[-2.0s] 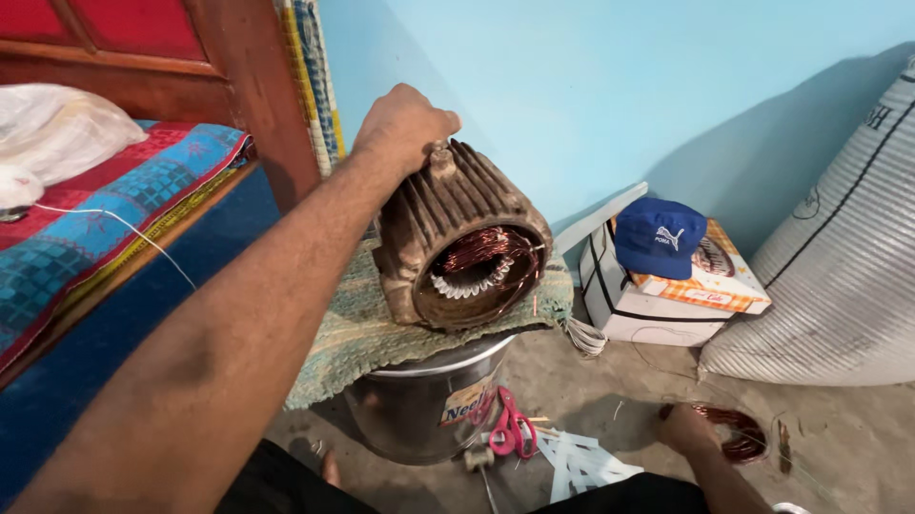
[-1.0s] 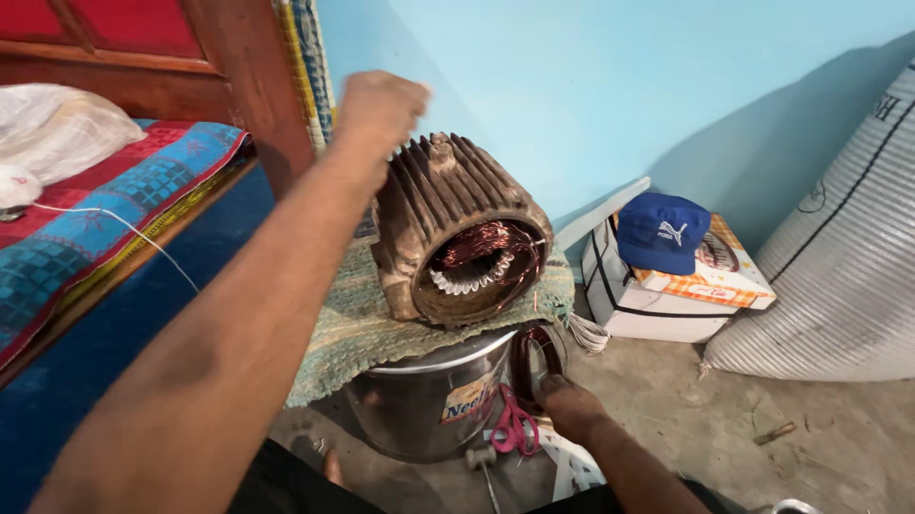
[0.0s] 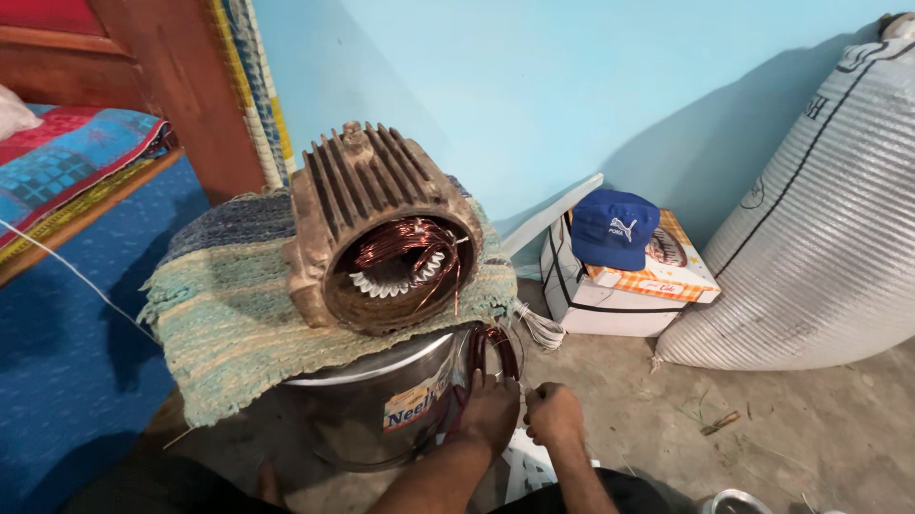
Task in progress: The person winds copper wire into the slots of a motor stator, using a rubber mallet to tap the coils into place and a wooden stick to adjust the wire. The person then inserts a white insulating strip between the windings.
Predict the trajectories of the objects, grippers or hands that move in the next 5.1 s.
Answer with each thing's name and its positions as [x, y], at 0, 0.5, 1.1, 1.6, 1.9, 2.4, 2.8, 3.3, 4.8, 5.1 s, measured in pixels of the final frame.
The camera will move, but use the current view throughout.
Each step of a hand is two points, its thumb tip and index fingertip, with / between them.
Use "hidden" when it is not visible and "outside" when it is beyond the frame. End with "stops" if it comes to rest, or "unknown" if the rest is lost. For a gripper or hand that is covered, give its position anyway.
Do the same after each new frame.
copper wire coil: hidden hidden hidden hidden hidden hidden [522, 395] [474, 507] [455, 446] [470, 433]
copper wire coil bundle: [492, 360] [495, 353] [489, 372] [486, 371] [490, 361] [490, 354] [479, 336] [495, 354] [447, 378] [447, 378]
left hand: [507, 406]/[505, 386] [497, 370]/[499, 369] [486, 413]/[490, 403] [479, 412]/[493, 380] [492, 386]/[493, 376] [511, 361]/[496, 357] [507, 337]/[501, 342] [543, 388]/[532, 374] [471, 403]/[471, 435] [419, 383]/[445, 400]
right hand: [529, 389]/[530, 404] [543, 388]/[541, 399] [560, 374]/[562, 375] [798, 372]/[800, 382] [746, 397]/[717, 402] [517, 376]/[510, 374] [540, 379]/[546, 366] [571, 484]/[544, 471] [515, 422]/[509, 402] [526, 409]/[523, 436]

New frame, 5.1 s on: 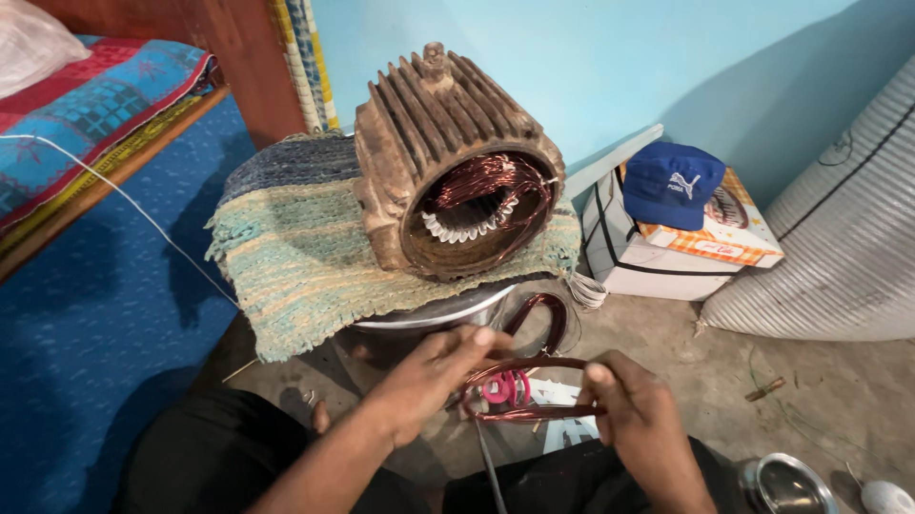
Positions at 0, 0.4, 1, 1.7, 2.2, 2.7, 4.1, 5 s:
ribbed metal motor stator: [457, 164] [457, 164] [457, 164] [457, 164] [457, 164] [457, 164] [464, 172] [424, 182]
copper wire coil: [532, 388] [510, 404] [482, 414] [456, 416] [440, 408] [565, 357] [557, 314] [570, 314]
left hand: [487, 339]/[505, 356] [457, 366]/[471, 390] [409, 326]/[425, 362] [389, 331]/[414, 369] [338, 305]/[356, 371] [491, 230]/[493, 233] [474, 30]/[444, 69] [323, 52]/[350, 99]
right hand: [588, 368]/[582, 393] [556, 395]/[548, 406] [514, 432]/[513, 388] [472, 459]/[483, 391] [465, 457]/[485, 417] [551, 431]/[557, 424] [567, 395]/[576, 397] [584, 387]/[605, 390]

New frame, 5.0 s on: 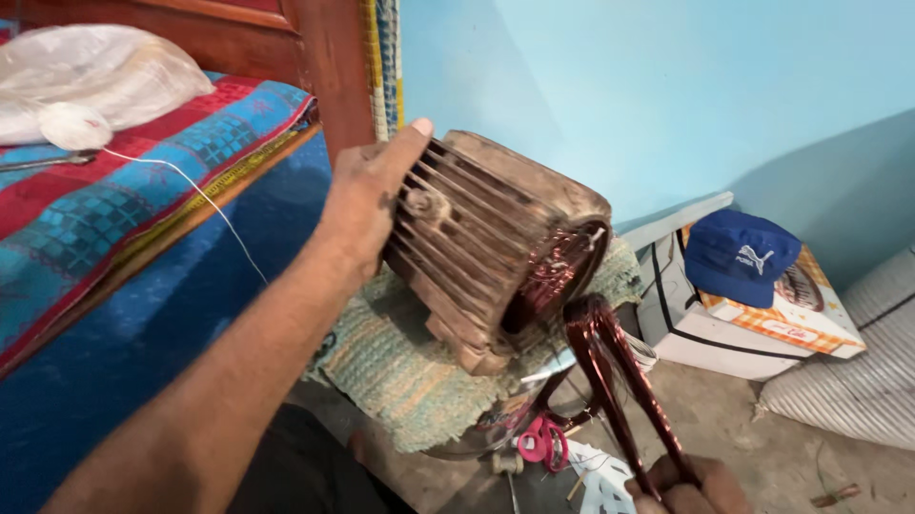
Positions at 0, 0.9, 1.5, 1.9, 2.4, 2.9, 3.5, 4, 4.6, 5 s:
ribbed metal motor stator: [495, 246] [479, 245] [479, 245] [482, 245] [478, 244] [463, 237] [451, 234] [463, 231] [449, 231] [464, 211]
copper wire coil: [625, 393] [595, 347] [570, 320] [544, 295] [537, 311] [545, 305] [557, 304] hidden hidden hidden
left hand: [425, 126]/[439, 165] [421, 177]/[442, 190] [431, 160]/[450, 187] [429, 162]/[450, 178] [432, 172]/[451, 190] [405, 186]/[435, 190] [402, 175]/[419, 181] [403, 177]/[428, 188] [392, 206]/[409, 205] [415, 194]/[421, 197]
right hand: [634, 477]/[657, 484] [646, 456]/[657, 433] [583, 382]/[611, 386] [536, 333]/[561, 332] [527, 338]/[542, 307] [538, 325]/[543, 292] [535, 304]/[539, 267] [527, 320]/[528, 286] [521, 307]/[534, 249] [529, 293]/[537, 249]

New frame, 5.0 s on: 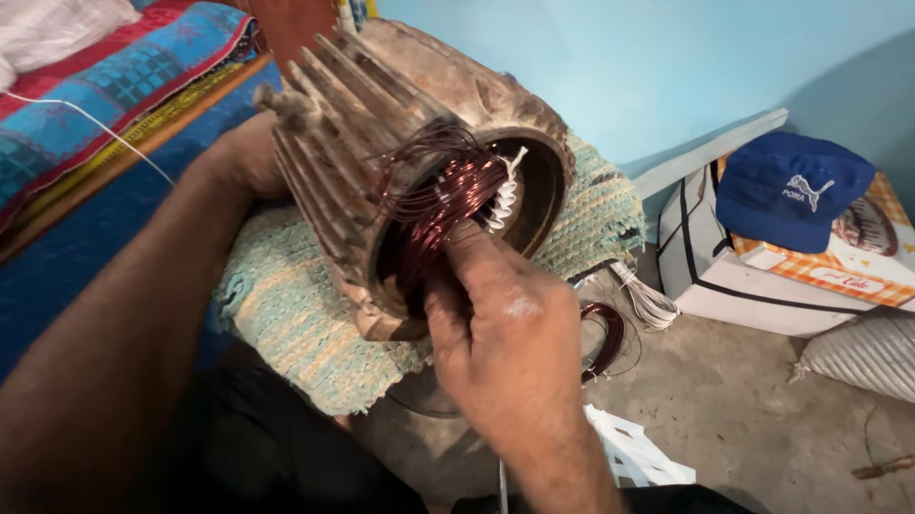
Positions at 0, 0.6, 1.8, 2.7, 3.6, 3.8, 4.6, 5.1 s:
ribbed metal motor stator: [417, 174] [418, 178] [419, 178] [420, 175] [417, 176] [417, 176] [424, 177] [440, 173]
left hand: [351, 159]/[362, 161] [378, 141]/[391, 149] [367, 137]/[384, 142] [369, 139]/[388, 142] [367, 140]/[389, 140] [362, 139]/[385, 137] [368, 125]/[390, 120] [374, 125]/[401, 91]
right hand: [441, 286]/[445, 231] [386, 281]/[393, 231] [396, 258]/[412, 214] [403, 255]/[424, 213] [397, 254]/[413, 209] [395, 258]/[407, 219] [405, 268]/[425, 234] [417, 272]/[441, 235]

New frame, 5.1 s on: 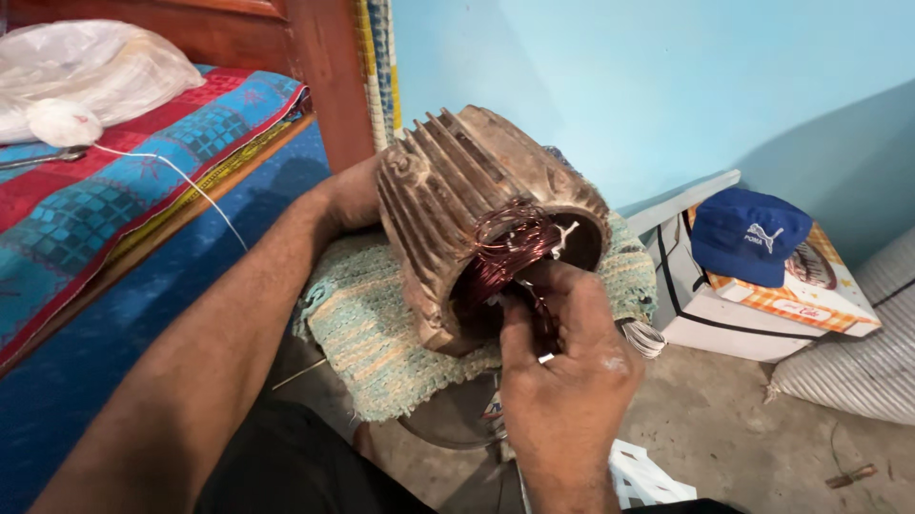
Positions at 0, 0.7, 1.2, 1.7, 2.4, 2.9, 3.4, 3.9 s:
ribbed metal motor stator: [489, 226] [492, 225] [491, 223] [489, 226] [467, 219] stops
left hand: [439, 186]/[456, 159] [440, 183]/[453, 166] [441, 186]/[455, 163] [439, 187]/[452, 158] [425, 184]/[434, 184] [430, 195]/[439, 188] [423, 208]/[434, 193] [426, 208]/[436, 191]
right hand: [516, 305]/[540, 277] [516, 313]/[538, 286] [506, 308]/[531, 276] [505, 316]/[532, 293] [495, 313]/[501, 282] [496, 297]/[469, 287] [496, 294]/[501, 294] [490, 287]/[507, 290]

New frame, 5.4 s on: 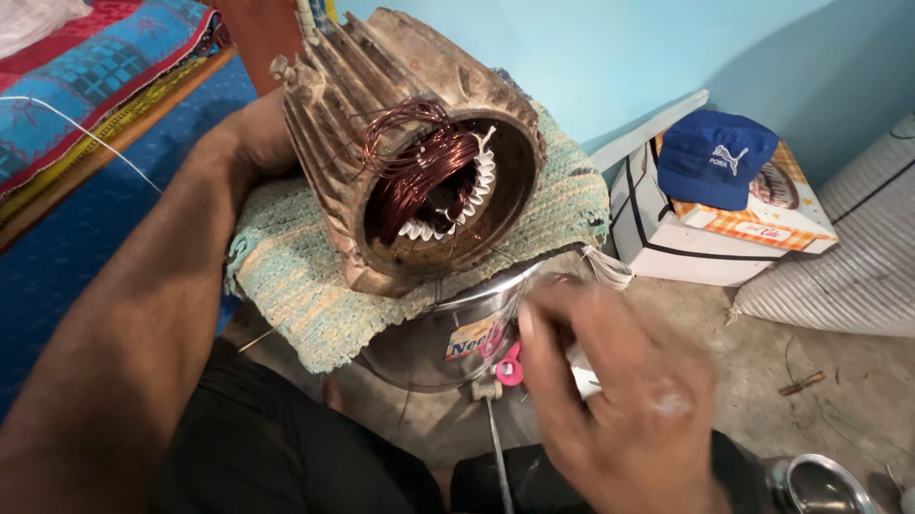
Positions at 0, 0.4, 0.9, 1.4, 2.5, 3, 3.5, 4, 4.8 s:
copper wire coil: [446, 208] [447, 208] [450, 208] [447, 212] [459, 212] [462, 218] [461, 218] [459, 226] [464, 227]
wooden stick: hidden hidden [613, 409] [692, 294] [569, 169] [550, 190] [542, 177] [634, 191] [557, 170]
left hand: [363, 138]/[377, 123] [363, 110]/[382, 109] [369, 118]/[385, 119] [375, 129]/[392, 119] [384, 109]/[402, 96] [379, 93]/[400, 87] [381, 97]/[401, 93] [383, 111]/[401, 98] [380, 111]/[397, 102]
right hand: [512, 342]/[522, 323] [557, 481]/[565, 467] [647, 408]/[638, 390] outside/[763, 206] [517, 157]/[523, 144] [506, 167]/[514, 151] [538, 115]/[506, 156] [601, 104]/[561, 151] [528, 121]/[509, 151]

